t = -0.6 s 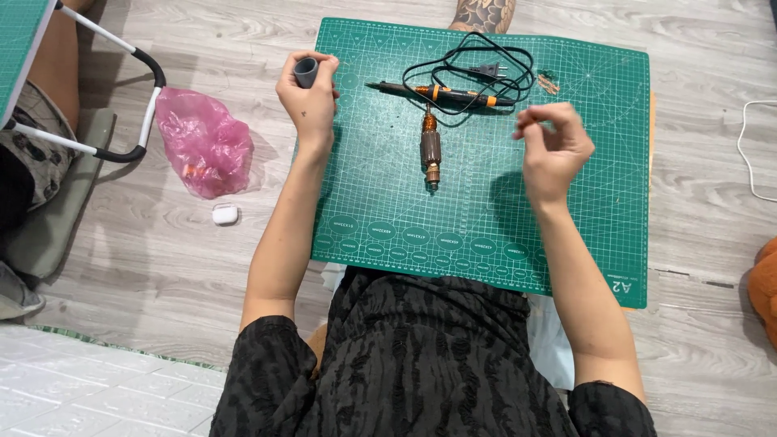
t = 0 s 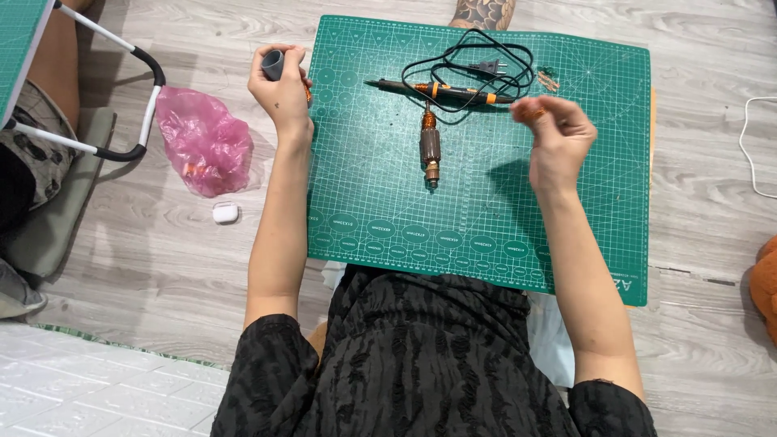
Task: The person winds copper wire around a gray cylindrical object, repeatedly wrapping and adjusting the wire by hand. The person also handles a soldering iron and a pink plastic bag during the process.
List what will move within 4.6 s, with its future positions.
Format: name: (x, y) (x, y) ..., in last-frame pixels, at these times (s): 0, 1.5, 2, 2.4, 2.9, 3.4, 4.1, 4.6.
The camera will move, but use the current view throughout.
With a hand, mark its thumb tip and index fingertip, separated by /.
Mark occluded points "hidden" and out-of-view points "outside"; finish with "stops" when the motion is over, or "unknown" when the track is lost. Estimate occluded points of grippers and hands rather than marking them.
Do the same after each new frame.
gray cylinder wound with copper wire: (279, 68) (241, 80) (231, 85) (232, 85) (231, 82) (350, 90) (423, 130) (424, 128)
small copper wire coil: (535, 114) hidden (497, 160) (503, 181) (635, 88) (580, 95) (611, 83) (611, 83)
left hand: (296, 48)/(290, 52) (244, 50)/(236, 53) (222, 54)/(215, 58) (229, 49)/(224, 60) (229, 47)/(220, 59) (381, 82)/(369, 80) (448, 126)/(445, 128) (448, 121)/(442, 124)
right hand: (530, 106)/(539, 101) (554, 94)/(552, 88) (515, 166)/(500, 154) (528, 173)/(527, 170) (648, 87)/(661, 80) (587, 108)/(581, 73) (445, 157)/(464, 117) (459, 148)/(441, 146)

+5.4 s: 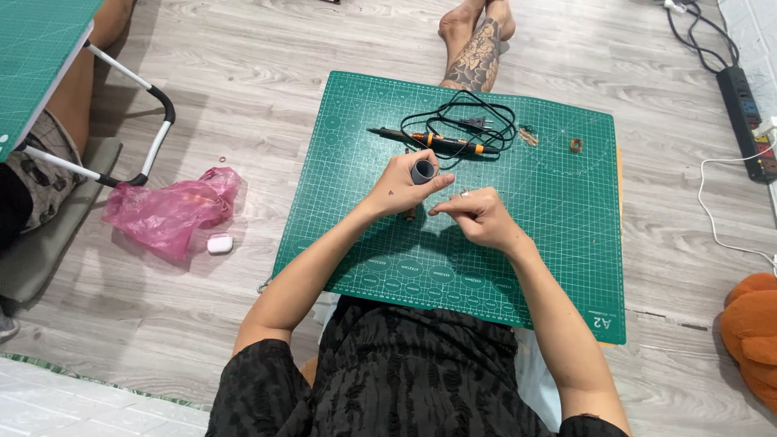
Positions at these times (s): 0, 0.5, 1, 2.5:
gray cylinder wound with copper wire: (422, 174) (438, 190) (455, 197) (461, 194)
left hand: (450, 175)/(431, 181) (435, 205)/(449, 170) (457, 199)/(464, 190) (462, 197)/(466, 171)
right hand: (447, 204)/(434, 214) (456, 196)/(450, 196) (473, 179)/(469, 179) (475, 183)/(469, 175)

